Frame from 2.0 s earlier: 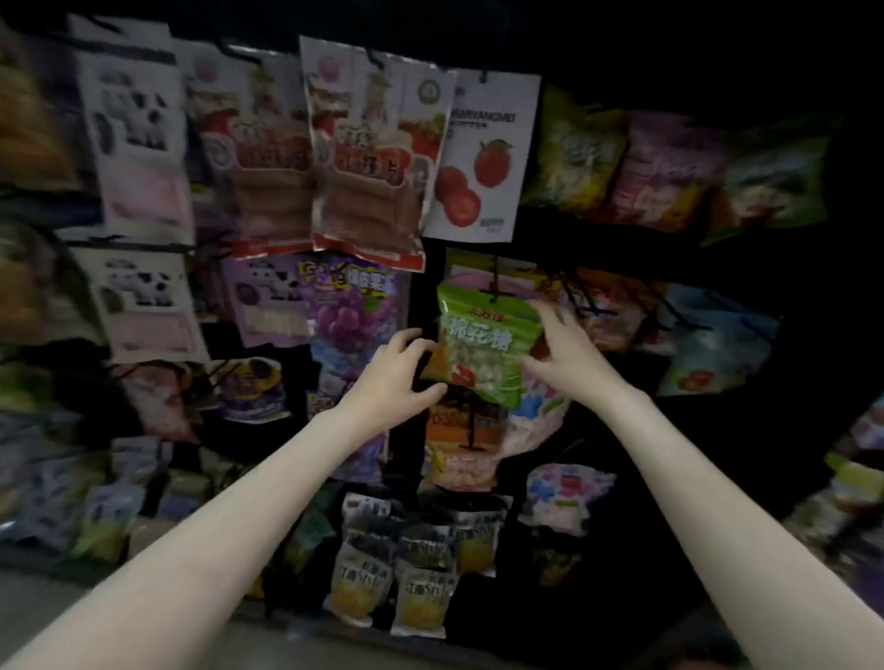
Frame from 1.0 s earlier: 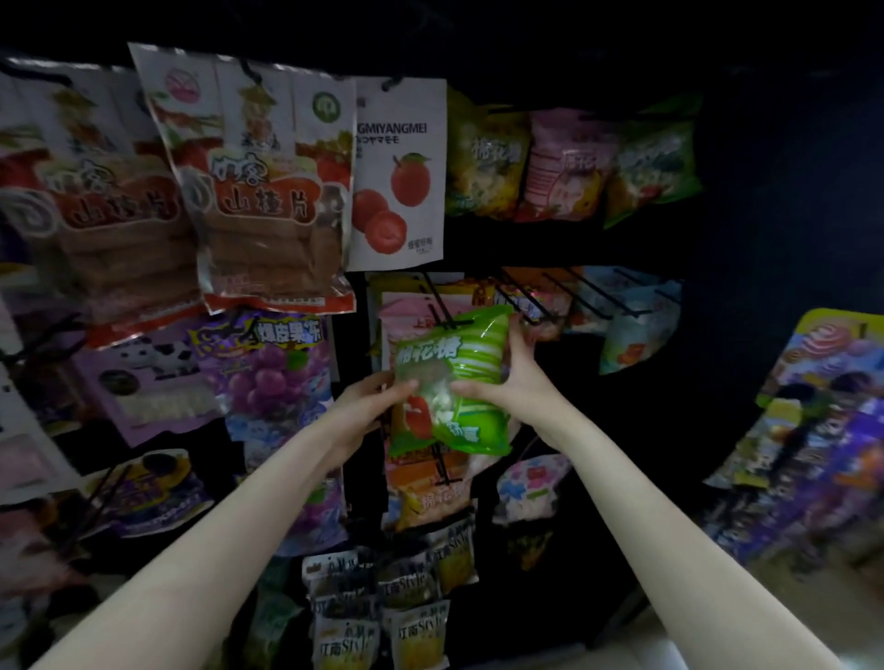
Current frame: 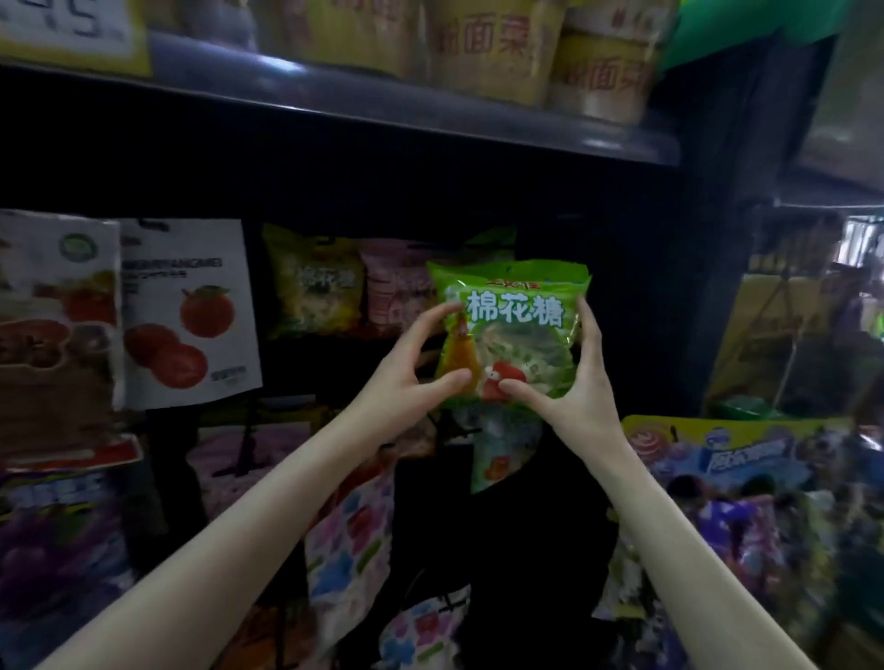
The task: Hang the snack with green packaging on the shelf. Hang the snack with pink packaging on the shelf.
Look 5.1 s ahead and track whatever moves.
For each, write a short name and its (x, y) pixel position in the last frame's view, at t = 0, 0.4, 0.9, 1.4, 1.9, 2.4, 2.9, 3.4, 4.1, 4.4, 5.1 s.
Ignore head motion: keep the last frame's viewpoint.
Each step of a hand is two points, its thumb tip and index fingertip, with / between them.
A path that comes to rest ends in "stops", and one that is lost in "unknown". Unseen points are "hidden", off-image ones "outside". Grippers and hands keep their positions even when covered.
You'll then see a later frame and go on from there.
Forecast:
green marshmallow bag: (508, 332) (533, 311) (500, 305) (482, 294) (499, 293) stops
pink and white candy pouch with handle: (351, 555) (351, 555) (351, 555) (351, 555) (351, 555) (351, 562) (370, 597) outside (446, 649) (451, 647) (425, 658)
left hand: (476, 365)/(469, 296) (554, 329)/(540, 271) (523, 320)/(508, 264) (467, 360)/(458, 309) (378, 498)/(381, 456) (322, 548)/(302, 494) (336, 524)/(352, 526) (417, 647)/(425, 649) (401, 588)/(423, 589) (428, 623)/(432, 582) (359, 617)/(365, 585)
right hand: (491, 369)/(579, 287) (566, 340)/(632, 272) (535, 321)/(586, 267) (506, 323)/(555, 265) (432, 507)/(450, 447) (369, 505)/(359, 477) (397, 500)/(397, 488) (461, 626)/(458, 622) (464, 604)/(462, 598) (472, 600)/(453, 598) (439, 569)/(430, 546)

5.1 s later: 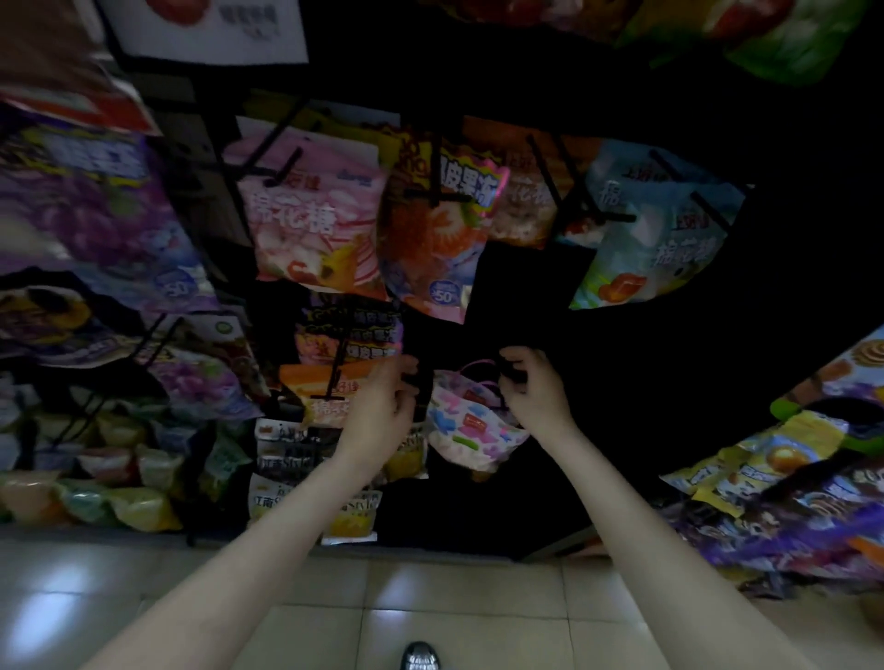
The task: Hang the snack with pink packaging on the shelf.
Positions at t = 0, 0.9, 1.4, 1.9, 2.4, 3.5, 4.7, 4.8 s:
orange marshmallow bag: (326, 392) (330, 399) (314, 387) (340, 293) (439, 170) (611, 324) (542, 275) (539, 267)
left hand: (403, 388)/(417, 361) (210, 425)/(241, 388) (264, 371)/(275, 292) (267, 278)/(250, 55) (379, 66)/outside (447, 213)/(477, 179) (450, 242)/(488, 182) (446, 244)/(488, 175)
right hand: (502, 373)/(501, 348) (364, 398)/(362, 379) (365, 327)/(368, 324) (432, 139)/(418, 135) (400, 145)/(587, 1) (633, 352)/(762, 171) (538, 276)/(637, 215) (542, 279)/(628, 225)

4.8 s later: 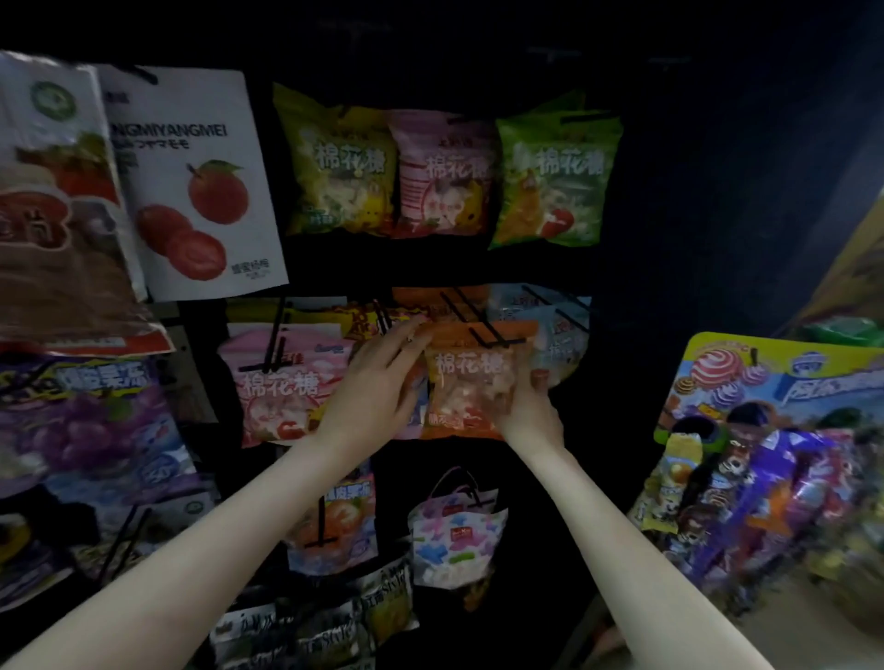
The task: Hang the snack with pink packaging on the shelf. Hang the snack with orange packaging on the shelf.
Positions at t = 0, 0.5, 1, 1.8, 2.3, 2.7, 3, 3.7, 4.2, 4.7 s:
pink marshmallow bag: (286, 387) (289, 386) (285, 389) (318, 378) (460, 188) (540, 175) (541, 184) (555, 185) (547, 179) (541, 178)
left hand: (412, 381)/(429, 332) (246, 458)/(251, 408) (153, 473)/(162, 420) (212, 417)/(188, 314) (428, 220)/(372, 94) (506, 190)/(485, 95) (511, 174)/(495, 90) (517, 183)/(497, 104) (517, 143)/(512, 91) (551, 123)/(533, 78)
right hand: (480, 388)/(523, 340) (305, 423)/(357, 365) (274, 387)/(354, 355) (356, 360)/(398, 314) (455, 228)/(530, 109) (539, 192)/(612, 101) (545, 190)/(606, 113) (576, 185)/(599, 117) (546, 198)/(604, 103) (536, 203)/(591, 104)

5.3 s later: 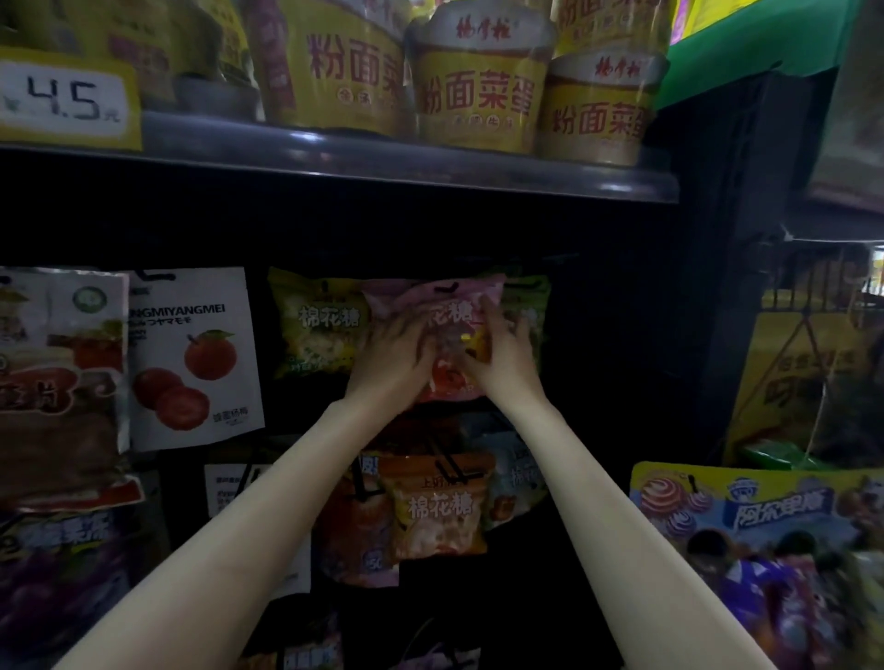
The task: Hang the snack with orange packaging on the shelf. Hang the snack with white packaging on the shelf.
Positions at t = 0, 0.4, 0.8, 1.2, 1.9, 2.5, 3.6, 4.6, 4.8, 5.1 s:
pink marshmallow bag: (449, 338) (428, 339) stops
white bayberry snack packet: (249, 518) (249, 518) (249, 518) (245, 532) (243, 593) (103, 483) (180, 364) (191, 347) stops
red and white hawthorn slice bag: (58, 390) (58, 390) (58, 390) (58, 390) (58, 390) (58, 390) (58, 390) outside outside outside
left hand: (434, 331)/(431, 306) (282, 494)/(294, 468) (139, 591)/(156, 543) (117, 551)/(138, 494) (76, 573)/(123, 519) (17, 385)/(45, 335) (58, 365)/(58, 287) outside outside outside
right hand: (451, 344)/(484, 290) (382, 464)/(376, 434) (265, 580)/(260, 544) (267, 507)/(278, 455) (247, 557)/(276, 542) (93, 394)/(79, 381) (211, 330)/(192, 267) (15, 402)/(85, 340) outside/(39, 303) outside/(12, 340)

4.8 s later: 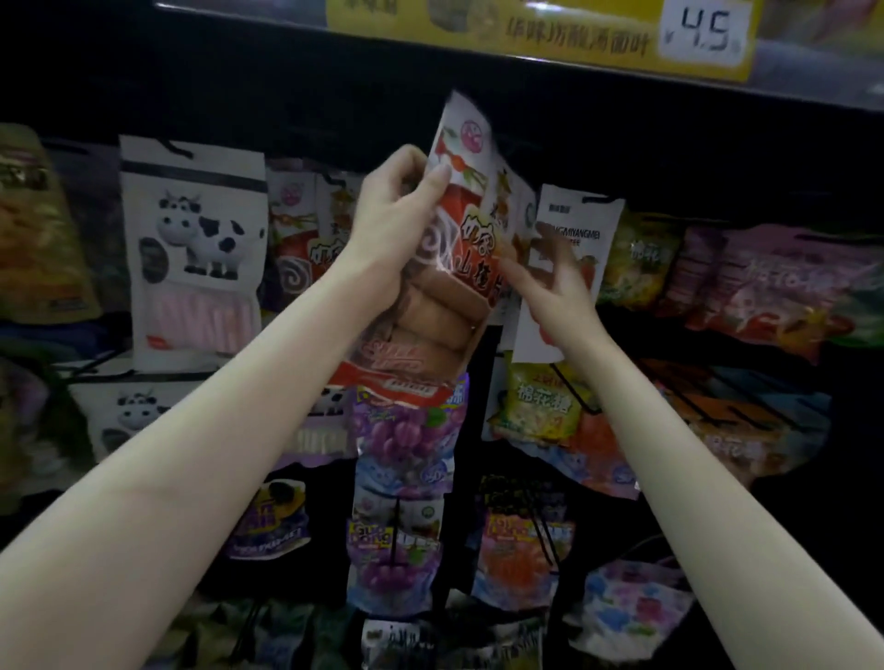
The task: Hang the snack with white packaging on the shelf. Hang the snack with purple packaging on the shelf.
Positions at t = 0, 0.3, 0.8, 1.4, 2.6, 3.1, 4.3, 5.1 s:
red and white hawthorn slice bag: (442, 263) (429, 316) (401, 575) (379, 561) (437, 658) (448, 612) (396, 653) (388, 642)
purple grape jelly pouch: (392, 566) (392, 566) (392, 566) (392, 566) (392, 566) (402, 567) (405, 560) outside
left hand: (447, 165)/(442, 189) (404, 248)/(399, 270) (327, 493)/(328, 457) (346, 489)/(344, 499) (376, 585)/(386, 587) (386, 535)/(391, 496) (374, 553)/(368, 522) (258, 637)/(269, 637)
right hand: (500, 251)/(538, 215) (499, 276)/(529, 243) (370, 509)/(355, 505) (376, 500)/(361, 487) (447, 595)/(452, 607) (463, 569)/(472, 588) (412, 608)/(429, 622) (405, 586)/(410, 611)

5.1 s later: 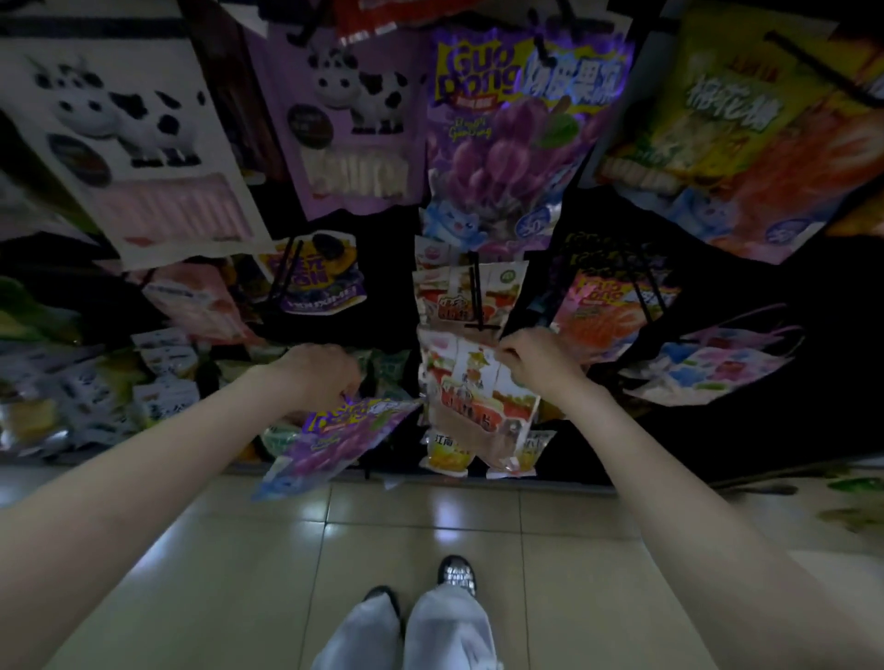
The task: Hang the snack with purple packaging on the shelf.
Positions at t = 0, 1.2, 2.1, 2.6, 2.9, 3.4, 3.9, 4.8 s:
red and white hawthorn slice bag: (477, 397) (487, 360) (489, 359) (471, 317) stops
purple grape jelly pouch: (334, 442) (398, 413) (403, 406) (449, 401) (559, 418) (647, 382) (656, 372) (649, 375)
left hand: (343, 391)/(353, 389) (380, 372)/(384, 370) (386, 365)/(389, 365) (458, 357)/(459, 362) (553, 360)/(553, 360) (629, 338)/(627, 333) (662, 328)/(651, 326) (658, 328)/(646, 326)
right hand: (498, 349)/(506, 373) (501, 322)/(490, 321) (490, 305)/(497, 315) (529, 379)/(507, 353) (614, 389)/(608, 381) (683, 351)/(674, 351) (681, 333)/(673, 338) (674, 335)/(658, 330)

